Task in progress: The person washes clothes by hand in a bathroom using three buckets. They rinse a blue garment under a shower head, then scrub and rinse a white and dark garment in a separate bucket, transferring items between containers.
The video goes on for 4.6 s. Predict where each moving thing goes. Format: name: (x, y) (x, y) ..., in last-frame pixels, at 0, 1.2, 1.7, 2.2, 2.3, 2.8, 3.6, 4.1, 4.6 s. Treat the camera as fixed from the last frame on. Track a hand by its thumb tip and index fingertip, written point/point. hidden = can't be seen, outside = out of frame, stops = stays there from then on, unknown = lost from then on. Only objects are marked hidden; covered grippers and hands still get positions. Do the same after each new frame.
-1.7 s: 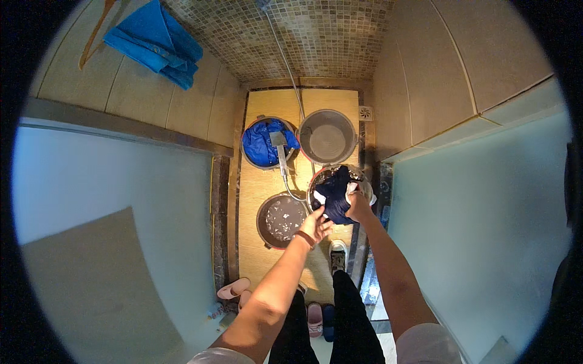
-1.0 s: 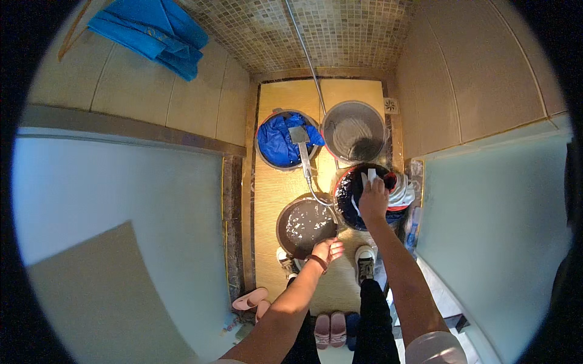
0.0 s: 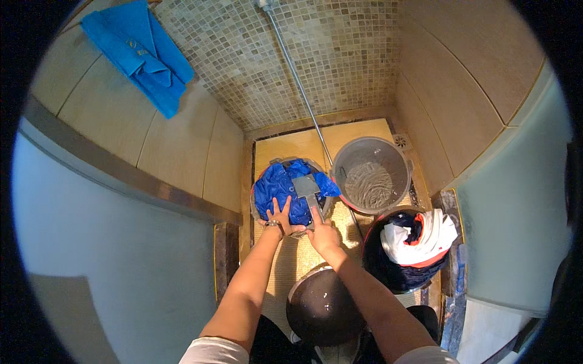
bright blue garment: (284, 191) (292, 221) (294, 227) (291, 230) (291, 232) (288, 229) (285, 228) (299, 224) (304, 225)
square handheld shower head: (306, 189) (308, 197) (309, 206) (301, 201) (301, 206) (294, 205) (302, 211) (311, 215) (320, 220)
gray bucket with red handle: (291, 197) (291, 197) (291, 197) (291, 197) (291, 197) (293, 219) (282, 232) (281, 239) (274, 237)
left hand: (303, 230)/(288, 199) (310, 242)/(299, 210) (283, 229)/(281, 222) (285, 223)/(290, 224) (288, 228)/(292, 226) (268, 239)/(265, 242) (258, 223)/(253, 231) (272, 225)/(264, 232) (280, 231)/(272, 232)
right hand: (309, 234)/(317, 209) (325, 231)/(329, 208) (326, 240)/(330, 219) (310, 253)/(299, 220) (310, 250)/(304, 225) (301, 238)/(303, 229) (291, 235)/(292, 233) (295, 243)/(308, 229) (296, 249)/(313, 228)

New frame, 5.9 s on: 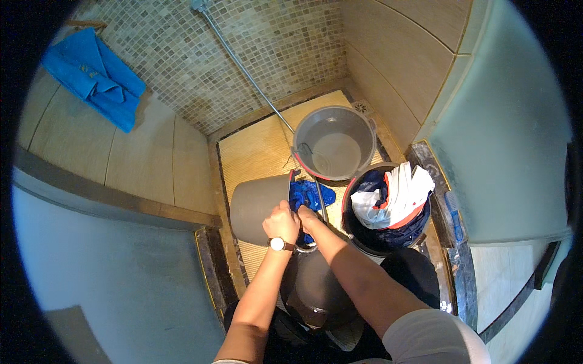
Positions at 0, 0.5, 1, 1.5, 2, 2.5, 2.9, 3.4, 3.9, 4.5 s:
bright blue garment: (308, 197) (306, 198) (300, 198) (264, 213) (251, 216) (252, 213) (251, 208) (239, 222) stops
square handheld shower head: hidden hidden (290, 190) (234, 203) (221, 228) (224, 238) (226, 225) (255, 190) (249, 185) (257, 191)
gray bucket with red handle: (262, 210) (260, 211) (265, 209) (232, 222) (226, 229) (241, 232) (233, 229) stops
left hand: (289, 213)/(284, 212) (288, 212)/(282, 212) (261, 212)/(255, 219) (215, 236)/(209, 237) (216, 252)/(213, 252) (240, 260)/(239, 263) (220, 242)/(206, 246) (266, 216)/(242, 204) (219, 220)/(213, 219) (244, 202)/(241, 197)
right hand: (296, 209)/(293, 216) (296, 209)/(293, 215) (285, 219)/(289, 211) (244, 240)/(247, 230) (238, 238)/(240, 227) (251, 254)/(250, 246) (247, 237)/(249, 225) (265, 206)/(246, 194) (264, 201)/(254, 186) (277, 206)/(269, 189)

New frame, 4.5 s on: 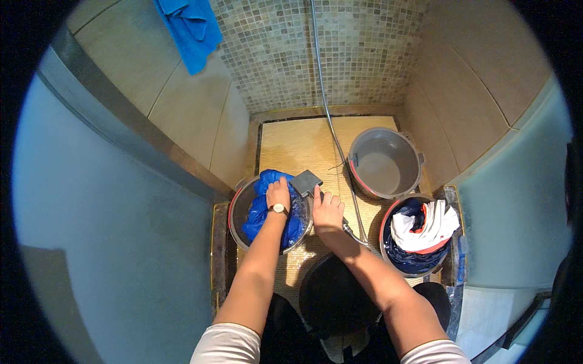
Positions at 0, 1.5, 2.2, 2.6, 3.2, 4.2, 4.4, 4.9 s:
bright blue garment: (271, 211) (270, 237) (286, 223) (294, 212) (308, 206) stops
square handheld shower head: (307, 183) (276, 214) (299, 199) (308, 192) (320, 193) (322, 198) (321, 197) (306, 186)
gray bucket with red handle: (271, 214) (272, 229) (296, 214) (308, 207) (318, 203) (319, 203) (318, 204) (307, 201)
left hand: (284, 190)/(282, 184) (250, 233)/(229, 232) (264, 212)/(250, 208) (269, 199)/(265, 189) (291, 183)/(288, 172) (304, 186)/(303, 177) (300, 188)/(299, 178) (270, 218)/(262, 207)
right hand: (321, 204)/(319, 186) (286, 231)/(280, 214) (296, 223)/(305, 201) (305, 215)/(314, 197) (316, 211)/(322, 197) (318, 218)/(323, 201) (318, 216)/(324, 200) (315, 208)/(314, 190)

